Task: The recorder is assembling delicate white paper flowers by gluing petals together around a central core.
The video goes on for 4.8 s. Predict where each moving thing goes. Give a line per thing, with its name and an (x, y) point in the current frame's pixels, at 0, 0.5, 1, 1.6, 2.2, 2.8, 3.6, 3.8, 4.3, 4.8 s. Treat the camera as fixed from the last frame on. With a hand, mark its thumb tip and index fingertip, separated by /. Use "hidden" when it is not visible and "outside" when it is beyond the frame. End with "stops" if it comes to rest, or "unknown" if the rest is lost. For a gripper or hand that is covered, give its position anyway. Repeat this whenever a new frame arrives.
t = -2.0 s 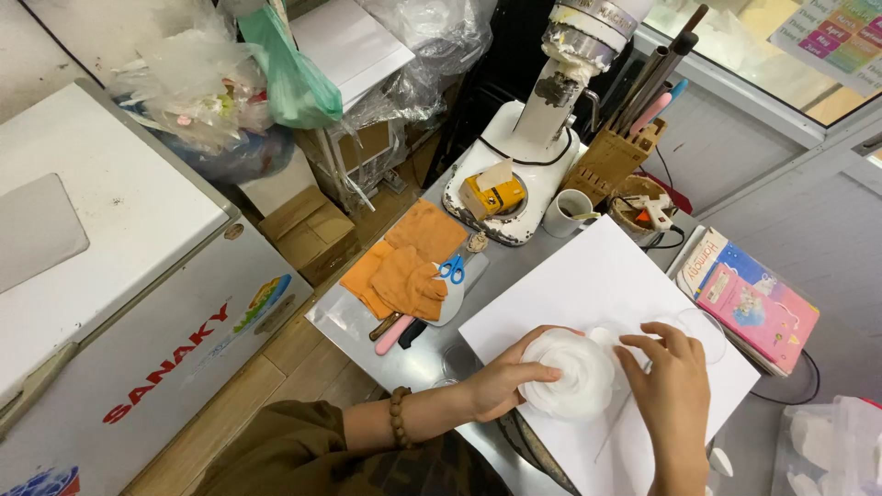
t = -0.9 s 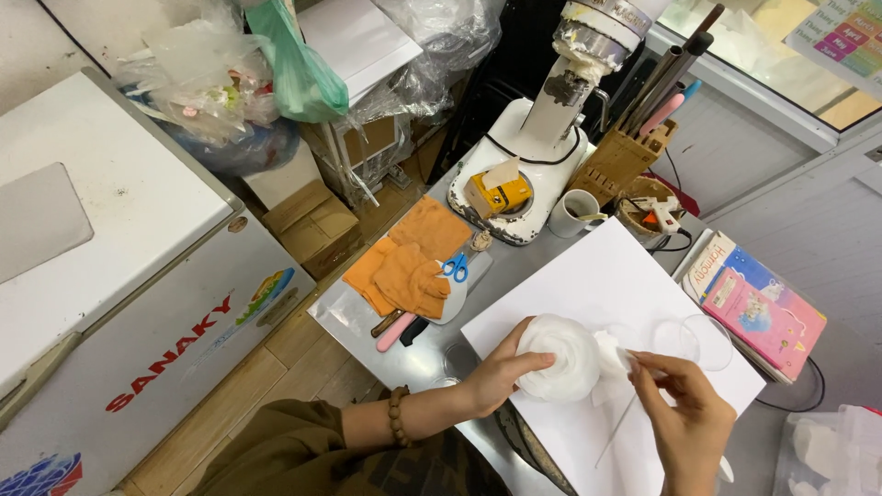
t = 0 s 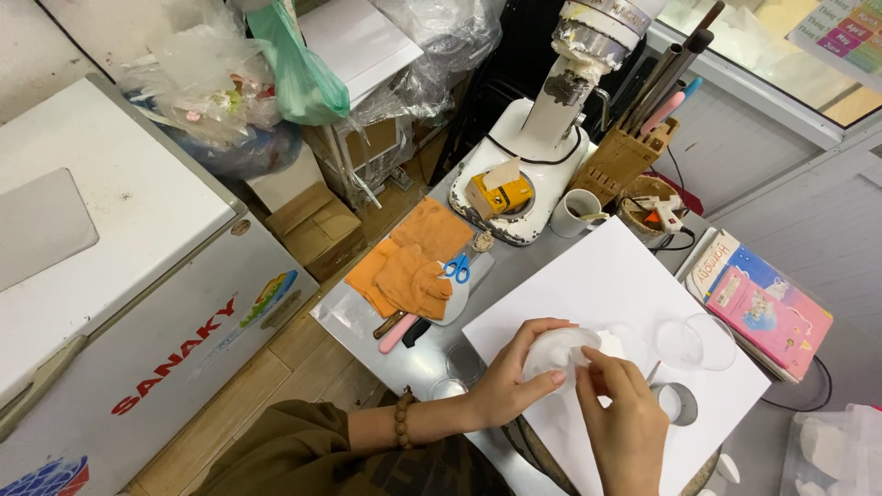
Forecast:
white paper flower: (560, 358) (556, 357) (556, 360) (556, 368) (558, 362) (569, 395) (556, 366) (562, 362) (550, 347) (541, 347)
white paper petal: hidden hidden hidden hidden hidden hidden (626, 338) (626, 362) (620, 361) (609, 346)
left hand: (560, 375)/(566, 327) (556, 374)/(561, 323) (551, 377)/(561, 326) (552, 392)/(564, 335) (536, 359)/(560, 318) (562, 390)/(573, 369) (548, 357)/(553, 333) (555, 357)/(559, 331) (543, 346)/(544, 318) (537, 345)/(540, 317)
right hand: (581, 373)/(589, 350) (581, 365)/(582, 347) (587, 377)/(593, 371) (586, 378)/(596, 372) (604, 390)/(628, 371) (611, 377)/(614, 344) (644, 343)/(646, 337) (654, 371)/(655, 362) (636, 376)/(643, 370) (614, 349)/(620, 340)

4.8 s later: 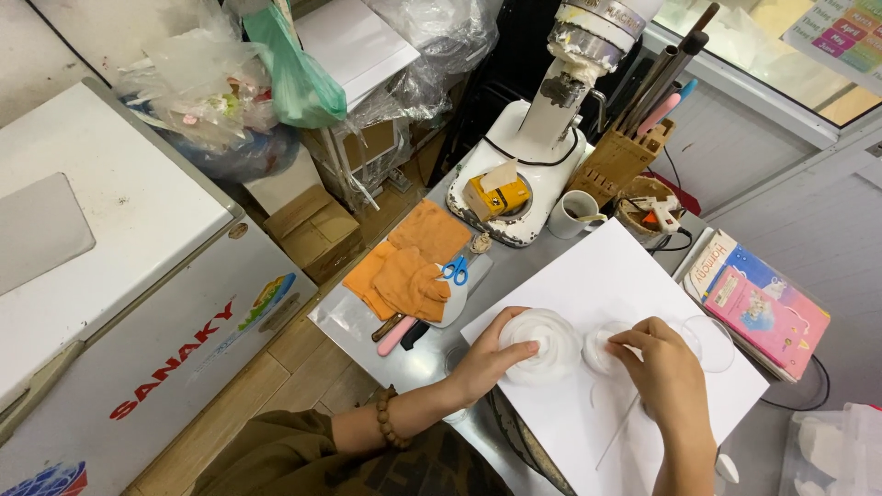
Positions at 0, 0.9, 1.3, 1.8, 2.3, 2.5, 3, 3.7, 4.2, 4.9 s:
white paper flower: (539, 347) (556, 355) (557, 356) (560, 362) (559, 363) (558, 364) (567, 370) (546, 359) stops
white paper petal: (606, 346) (587, 361) (575, 356) (572, 355) (567, 355) (584, 353) hidden hidden hidden hidden
left hand: (534, 345)/(537, 317) (554, 357)/(555, 325) (555, 361)/(557, 328) (560, 366)/(566, 332) (556, 368)/(568, 335) (554, 363)/(560, 332) (560, 373)/(569, 332) (542, 359)/(546, 330) stops
right hand: (611, 349)/(617, 339) (600, 367)/(609, 357) (584, 362)/(590, 355) (586, 361)/(587, 349) (583, 364)/(581, 350) (600, 365)/(605, 348) (611, 371)/(613, 346) (603, 356)/(613, 342) (629, 346)/(638, 332) (628, 368)/(642, 348)

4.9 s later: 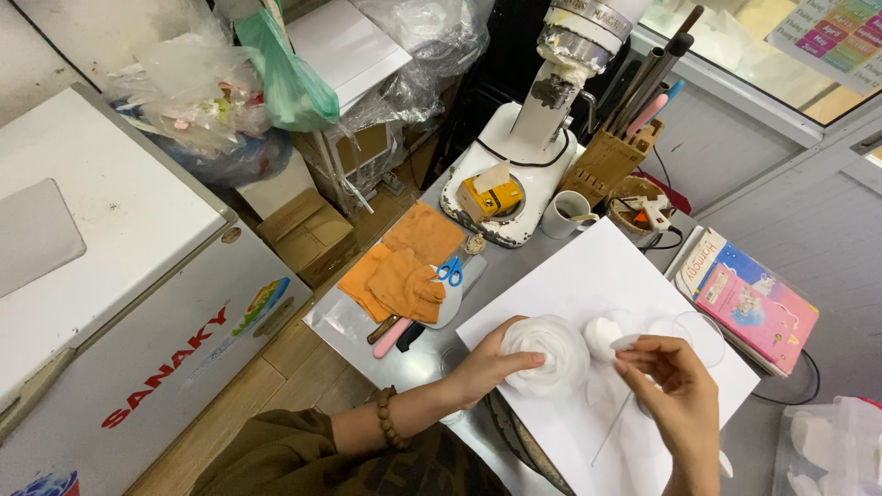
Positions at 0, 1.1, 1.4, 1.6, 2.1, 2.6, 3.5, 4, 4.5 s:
white paper flower: (544, 357) (543, 352) (544, 354) (552, 360) (553, 362) (554, 365) (560, 369) (565, 376) (561, 387)
white paper petal: (622, 344) (574, 382) (594, 385) (594, 365) (577, 360) (568, 363) (582, 374) hidden hidden
left hand: (540, 357)/(542, 329) (537, 347)/(541, 324) (541, 356)/(542, 327) (551, 366)/(549, 332) (554, 372)/(552, 334) (555, 375)/(553, 336) (558, 377)/(561, 329) (541, 344)/(562, 342) (531, 337)/(568, 349)
right hand: (622, 367)/(636, 346) (581, 396)/(587, 369) (607, 387)/(615, 373) (611, 368)/(620, 358) (594, 360)/(602, 353) (583, 373)/(579, 355) (593, 381)/(601, 367) (624, 338)/(628, 326) (602, 333)/(608, 324)

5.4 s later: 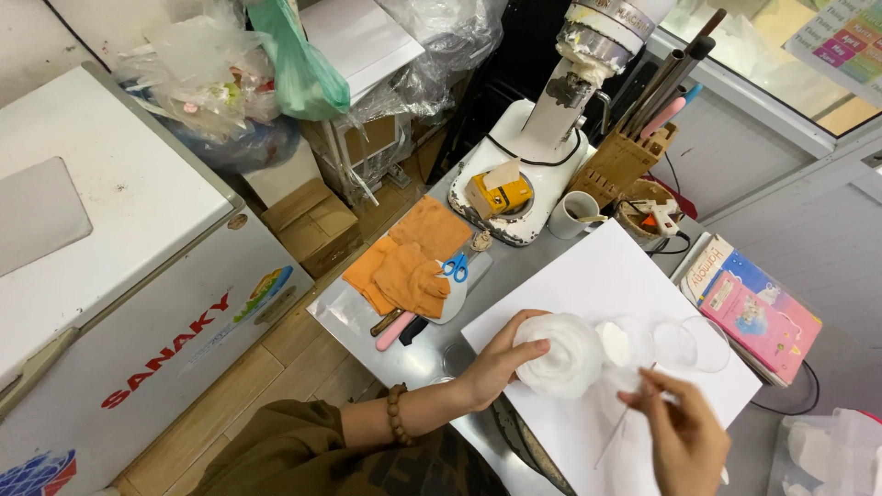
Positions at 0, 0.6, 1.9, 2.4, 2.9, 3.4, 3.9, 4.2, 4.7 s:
white paper flower: (558, 355) (569, 365) (564, 367) (562, 366) (562, 373) (562, 369) (562, 370) (564, 368) (556, 368)
white paper petal: (622, 383) (601, 401) (582, 372) (576, 368) (579, 371) (581, 372) hidden hidden hidden
left hand: (546, 342)/(551, 321) (561, 369)/(558, 337) (566, 377)/(550, 338) (567, 379)/(554, 345) (564, 381)/(556, 337) (563, 374)/(560, 335) (561, 374)/(560, 334) (548, 352)/(564, 336) (529, 332)/(558, 335)
right hand: (647, 389)/(647, 376) (615, 407)/(613, 402) (592, 380)/(599, 373) (584, 376)/(588, 365) (588, 377)/(596, 371) (587, 386)/(590, 365) (596, 393)/(606, 371) (643, 374)/(654, 361) (607, 344)/(614, 336)

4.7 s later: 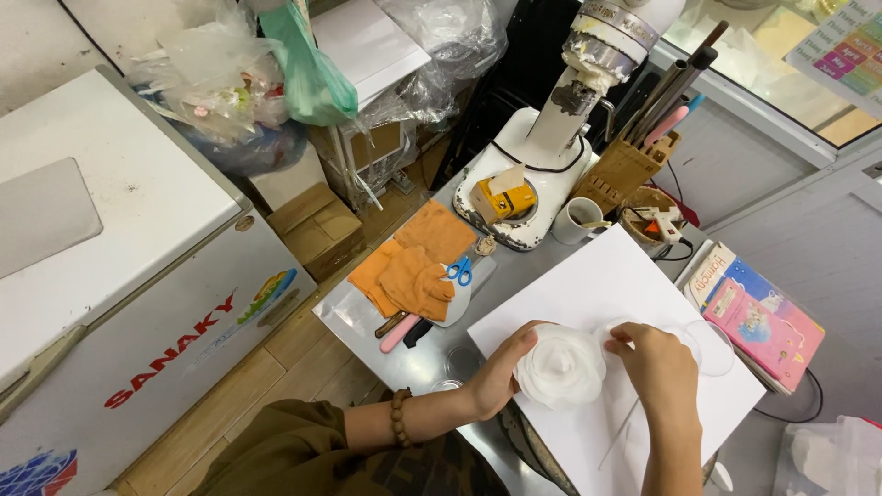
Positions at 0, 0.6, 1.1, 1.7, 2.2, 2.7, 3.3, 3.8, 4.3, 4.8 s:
white paper flower: (560, 366) (562, 366) (562, 366) (561, 359) (561, 361) (562, 357) (559, 363) (554, 357) (563, 367) (582, 400)
white paper petal: (608, 335) (643, 337) (622, 365) (623, 392) (589, 379) (586, 375) (569, 363) (588, 374) hidden hidden
left hand: (532, 331)/(562, 335) (536, 330)/(564, 334) (537, 332)/(562, 335) (543, 341)/(560, 328) (551, 360)/(564, 328) (553, 368)/(560, 322) (557, 384)/(560, 330) (538, 360)/(548, 321) (533, 333)/(566, 324) (559, 346)/(584, 385)
right hand: (610, 344)/(617, 336) (651, 341)/(662, 336) (630, 360)/(632, 354) (651, 399)/(662, 384) (605, 390)/(608, 381) (600, 377)/(606, 370) (575, 367)/(583, 362) (597, 380)/(605, 370) (609, 395)/(627, 370) (622, 330)/(641, 317)

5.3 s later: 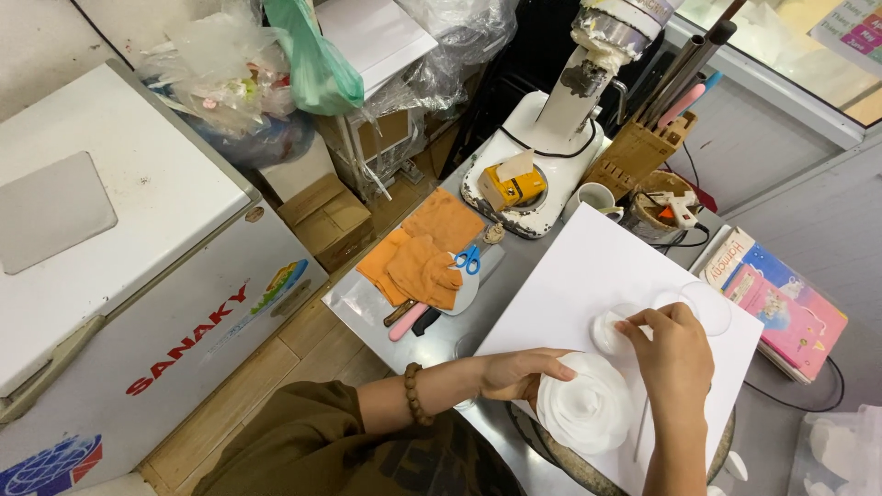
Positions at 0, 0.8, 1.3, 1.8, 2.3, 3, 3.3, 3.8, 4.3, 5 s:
white paper flower: (584, 402) (582, 374) (580, 422) (587, 392) (597, 382) stops
white paper petal: (615, 328) (652, 372) (616, 402) (618, 404) (640, 396) (609, 377) (609, 377) (606, 375) (600, 372) (617, 374)
left hand: (569, 370)/(597, 370) (568, 358)/(587, 342) (560, 402)/(611, 385) (566, 403)/(588, 369) (583, 406)/(594, 357) (583, 391)/(599, 355) (588, 398)/(599, 355) (584, 399)/(601, 352) stops
right hand: (621, 326)/(633, 324) (673, 393)/(674, 368) (622, 405)/(621, 400) (635, 412)/(631, 398) (653, 404)/(667, 402) (620, 388)/(623, 373) (622, 387)/(621, 374) (621, 391)/(620, 372) (614, 384)/(615, 371) (624, 394)/(634, 371)

